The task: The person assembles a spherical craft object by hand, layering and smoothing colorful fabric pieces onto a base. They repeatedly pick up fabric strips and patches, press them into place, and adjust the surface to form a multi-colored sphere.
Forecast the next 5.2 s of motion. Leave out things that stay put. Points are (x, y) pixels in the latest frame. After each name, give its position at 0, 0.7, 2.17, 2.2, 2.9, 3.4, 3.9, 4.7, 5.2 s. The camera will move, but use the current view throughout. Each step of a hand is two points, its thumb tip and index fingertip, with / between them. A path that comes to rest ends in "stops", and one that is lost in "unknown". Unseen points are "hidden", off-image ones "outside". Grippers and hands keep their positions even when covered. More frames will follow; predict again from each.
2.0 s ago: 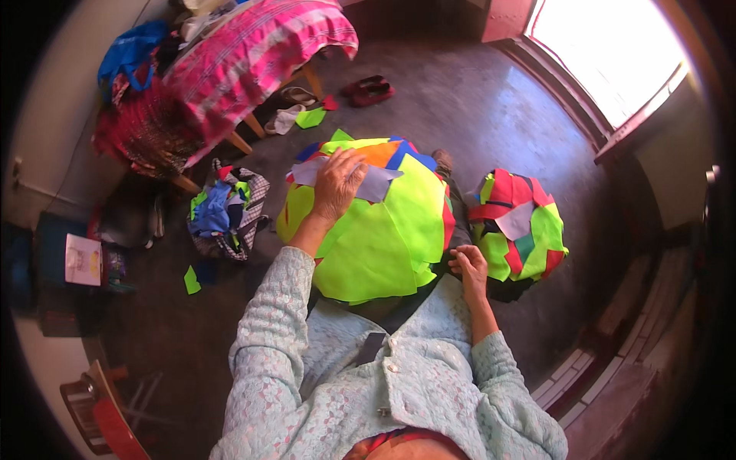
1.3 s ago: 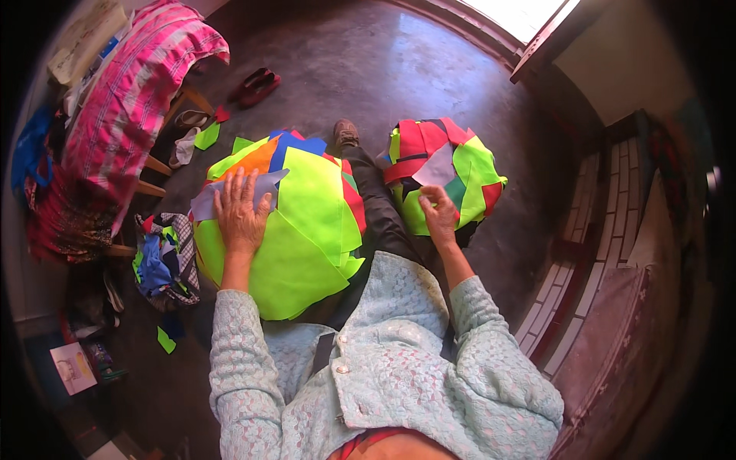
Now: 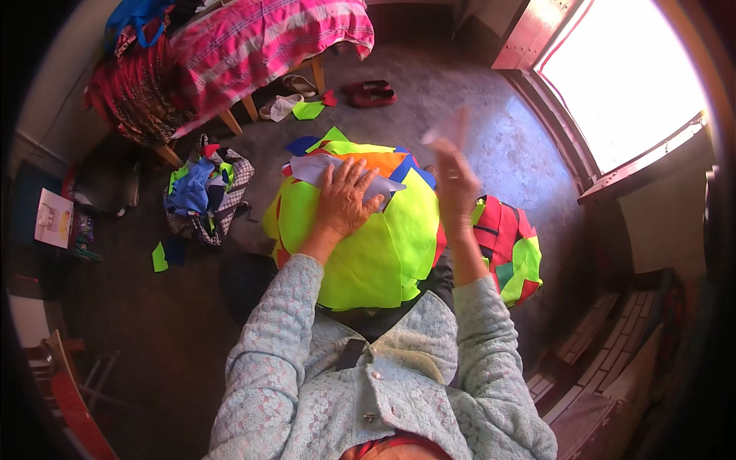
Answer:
grey fabric patch: (446, 129) (404, 164) stops
neon yellow-green fabric patch: (526, 260) (526, 260) (525, 260) (525, 260) (528, 271) (393, 190) (379, 208) (387, 220) (387, 220)
left hand: (379, 197)/(373, 169) (368, 191)/(370, 170) (363, 191)/(367, 170) (363, 191)/(367, 170) (370, 193)/(373, 171) (368, 196)/(369, 172) (352, 179)/(355, 165) (352, 190)/(357, 174) (353, 190)/(356, 176)
right hand: (440, 158)/(435, 149) (367, 201)/(385, 171) (520, 291)/(520, 291) (522, 292)/(521, 292) (546, 276)/(548, 261) (433, 182)/(425, 162) (391, 215)/(403, 181) (473, 251)/(478, 241) (480, 265)/(487, 264)

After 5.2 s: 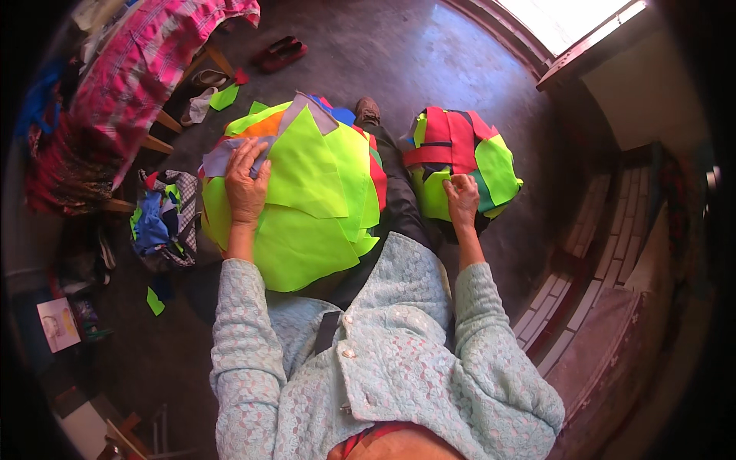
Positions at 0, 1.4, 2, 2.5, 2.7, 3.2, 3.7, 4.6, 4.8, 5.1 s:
neon yellow-green fabric patch: (435, 195) (274, 102) (272, 134) (267, 127) stops
neon yellow-green fabric patch: (496, 168) (496, 168) (496, 168) (496, 168) (496, 168) (496, 160) (503, 161) (477, 118) (390, 95) (319, 139)
left hand: (267, 162)/(264, 146) (261, 84)/(265, 78) (248, 140)/(231, 119) (276, 146)/(263, 126) unknown
right hand: (443, 183)/(451, 179) (401, 208)/(398, 206) (397, 210)/(394, 208) (395, 210)/(390, 209) (433, 190)/(430, 187) (472, 175)/(493, 159) (491, 166)/(493, 166) (504, 124)/(489, 115) (389, 131)/(382, 128) (305, 198)/(296, 166)

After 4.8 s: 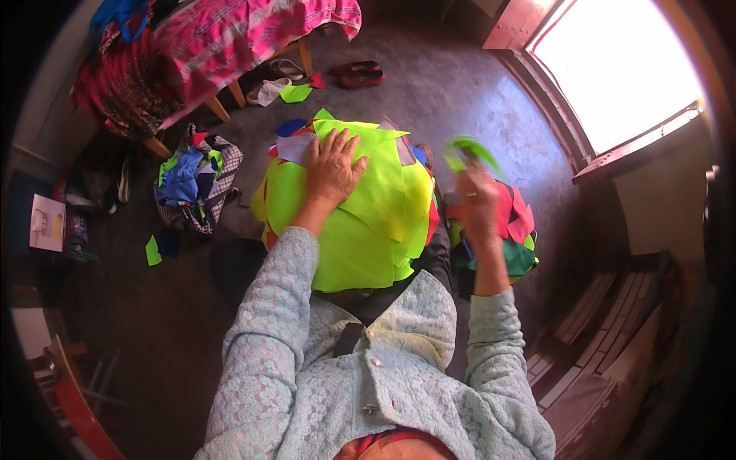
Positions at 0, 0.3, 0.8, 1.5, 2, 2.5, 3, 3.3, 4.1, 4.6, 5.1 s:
neon yellow-green fabric patch: (471, 154) (399, 167) (396, 166) (395, 163) (399, 172) stops
dark green fabric triangle: (517, 258) (517, 258) (517, 258) (517, 258) (517, 258) (513, 255) (519, 257) (535, 256) (410, 238) (347, 189) (315, 170)
left hand: (367, 158)/(357, 136) (366, 156)/(357, 138) (363, 160)/(356, 138) (355, 163)/(360, 139) (346, 161)/(353, 138) (343, 160)/(351, 138) (344, 160)/(349, 138) (349, 158)/(347, 133) (422, 279)/(404, 218) (330, 173)/(339, 149) (287, 156)/(288, 137)
right hand: (459, 183)/(454, 179) (366, 214)/(367, 182) (379, 214)/(393, 181) (393, 225)/(408, 196) (405, 229)/(415, 204) (489, 259)/(512, 252) (509, 265)/(513, 261) (553, 265)/(550, 251) (436, 255)/(397, 239) (466, 226)/(453, 219) (416, 260)/(421, 243)

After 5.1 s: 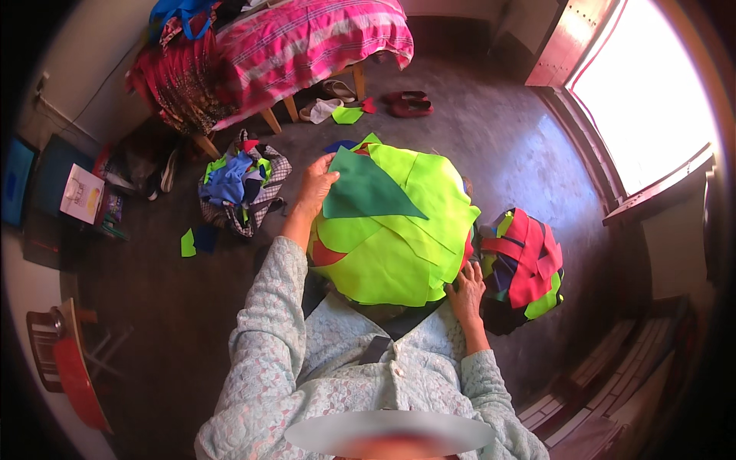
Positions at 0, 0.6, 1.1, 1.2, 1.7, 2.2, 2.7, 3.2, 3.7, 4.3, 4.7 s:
short red fabric strip: (550, 254) (550, 254) (550, 254) (550, 254) (550, 263) (548, 276) (465, 280) (481, 285) (454, 291) (361, 230) (348, 224)
left hand: (339, 173)/(341, 155) (379, 191)/(377, 164) (376, 189)/(374, 163) (376, 189)/(374, 163) (373, 190)/(373, 164) (378, 188)/(376, 164) (385, 187)/(372, 156) (451, 285)/(451, 262) (436, 292)/(449, 279) (337, 221)/(329, 203) (322, 216)/(312, 201)
right hand: (447, 287)/(454, 271) (442, 285)/(449, 274) (511, 278)/(518, 269) (527, 281)/(538, 272) (537, 279)/(543, 273) (551, 283)/(550, 278) (479, 279)/(478, 275) (509, 286)/(502, 267) (488, 286)/(479, 268) (486, 276)/(470, 261) (485, 281)/(470, 264)

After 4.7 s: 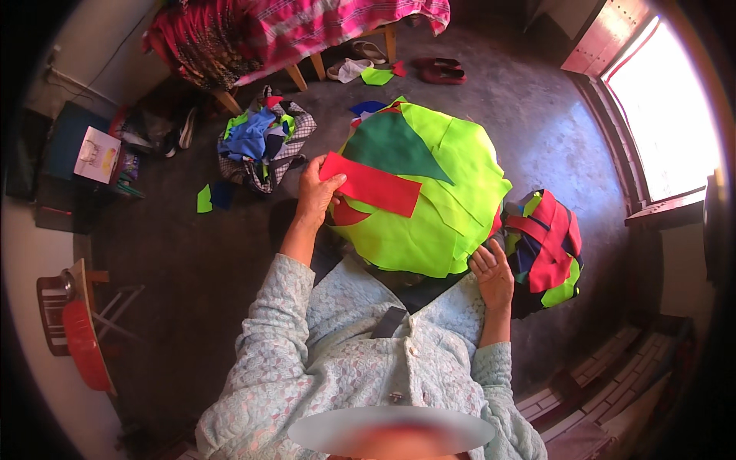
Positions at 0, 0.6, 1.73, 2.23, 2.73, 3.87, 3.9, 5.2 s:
short red fabric strip: (550, 269) (550, 269) (550, 269) (550, 269) (551, 274) (564, 271) (562, 268) (368, 208)
left hand: (345, 175)/(335, 158) (340, 182)/(327, 167) (396, 174)/(393, 168) (409, 181)/(407, 151) unknown
right hand: (507, 259)/(493, 240) (506, 259)/(494, 240) (497, 252)/(483, 239) (550, 271)/(551, 266) (521, 281)/(537, 277) (574, 279)/(571, 276) (575, 279)/(573, 274) (411, 192)/(421, 190)

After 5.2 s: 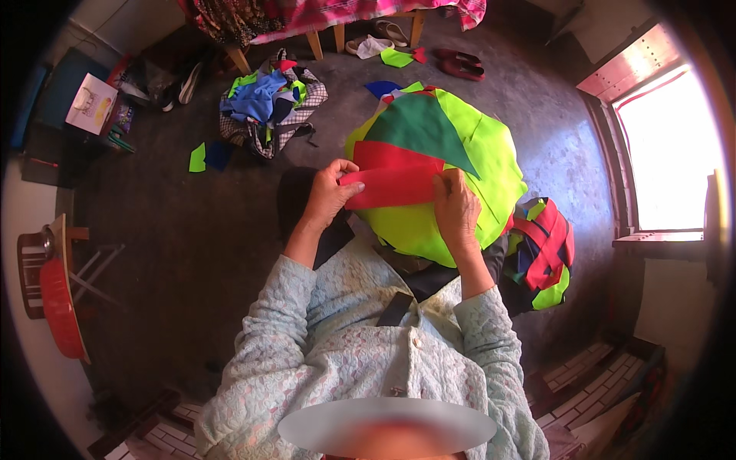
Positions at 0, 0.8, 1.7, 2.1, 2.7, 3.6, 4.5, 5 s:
short red fabric strip: (391, 187) (409, 188) (406, 187) (406, 187) (406, 187) (406, 187) (406, 187) hidden
long red fabric strip: (554, 242) (554, 242) (546, 248) (546, 248) (580, 252) (574, 180) (467, 208) (481, 206)
left hand: (364, 187)/(358, 171) (423, 189)/(422, 163) (444, 194)/(446, 159) (444, 192)/(448, 159) (447, 195)/(449, 161) (489, 262)/(507, 219) (394, 232)/(394, 230) (471, 222)/(485, 215)
right hand: (435, 178)/(446, 178) (528, 247)/(530, 244) (518, 278)/(534, 275) (526, 284)/(532, 282) (611, 264)/(612, 262) (679, 187)/(666, 147) (534, 207)/(528, 202) (514, 220)/(530, 208)

